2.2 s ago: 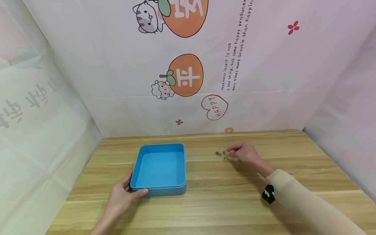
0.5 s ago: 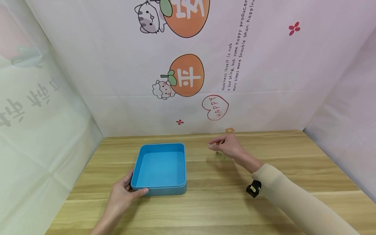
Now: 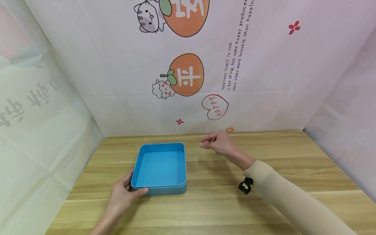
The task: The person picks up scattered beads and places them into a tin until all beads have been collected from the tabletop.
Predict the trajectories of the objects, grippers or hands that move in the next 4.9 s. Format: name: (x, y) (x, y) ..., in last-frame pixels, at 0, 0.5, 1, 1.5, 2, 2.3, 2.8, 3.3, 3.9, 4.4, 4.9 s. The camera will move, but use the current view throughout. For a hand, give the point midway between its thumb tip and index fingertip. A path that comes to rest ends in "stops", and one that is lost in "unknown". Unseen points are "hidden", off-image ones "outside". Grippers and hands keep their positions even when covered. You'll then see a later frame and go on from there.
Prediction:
green glass bead: (200, 144) (191, 143) (179, 144) (172, 144) (167, 146) (163, 148) (158, 150) (161, 157) (164, 167) stops
right hand: (204, 145) (195, 144) (183, 144) (176, 146) (170, 149) (166, 149) (162, 152) (162, 152) (175, 150) (193, 152) (211, 152)

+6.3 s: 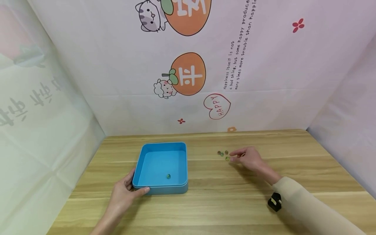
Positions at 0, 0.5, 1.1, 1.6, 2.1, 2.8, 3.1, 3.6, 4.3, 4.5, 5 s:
yellow-green glass bead: (227, 159) (227, 159) (227, 159) (227, 159) (227, 158) (225, 156) (222, 154) (217, 153) (208, 151) (205, 150) (199, 148)
right hand: (233, 158) (231, 159) (230, 159) (230, 159) (230, 158) (228, 156) (225, 155) (221, 153) (212, 151) (209, 151) (203, 149)

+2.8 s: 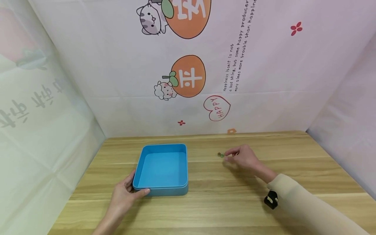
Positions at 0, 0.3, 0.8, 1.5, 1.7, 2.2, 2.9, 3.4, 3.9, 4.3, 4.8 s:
yellow-green glass bead: (224, 157) (222, 155) (217, 154) (208, 152) (205, 151) (199, 150) (190, 149) (182, 148) (175, 149) (169, 150) (164, 152)
right hand: (228, 157) (225, 156) (221, 154) (212, 152) (209, 152) (203, 150) (194, 149) (185, 149) (178, 149) (172, 150) (167, 152)

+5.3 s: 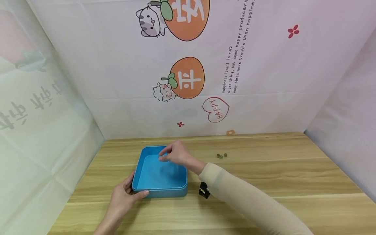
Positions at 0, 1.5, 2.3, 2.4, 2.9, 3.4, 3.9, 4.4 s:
yellow-green glass bead: (160, 157) (167, 171) stops
right hand: (162, 158) (202, 153) (224, 149) (226, 149) (230, 151) (230, 153) stops

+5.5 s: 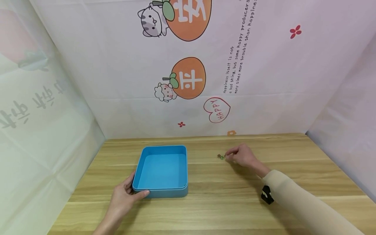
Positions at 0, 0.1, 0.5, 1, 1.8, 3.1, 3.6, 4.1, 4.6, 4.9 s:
dark glass bead: (226, 156) (225, 157) (222, 157) (218, 157) (210, 155) (189, 154) (180, 153) (171, 154) (163, 157) (160, 159)
right hand: (229, 157) (229, 157) (226, 158) (222, 157) (214, 156) (194, 154) (185, 153) (176, 155) (168, 156) (166, 157)

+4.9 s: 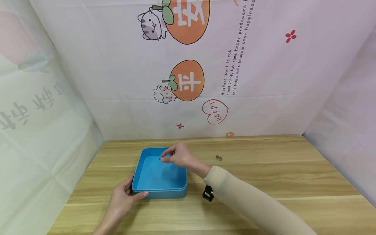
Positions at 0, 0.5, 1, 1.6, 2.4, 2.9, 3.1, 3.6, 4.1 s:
dark glass bead: (160, 158) (157, 160) (165, 173) stops
right hand: (165, 158) (162, 160) (161, 159) (180, 155) (207, 154) (219, 155) (222, 155) (226, 157) (226, 159)

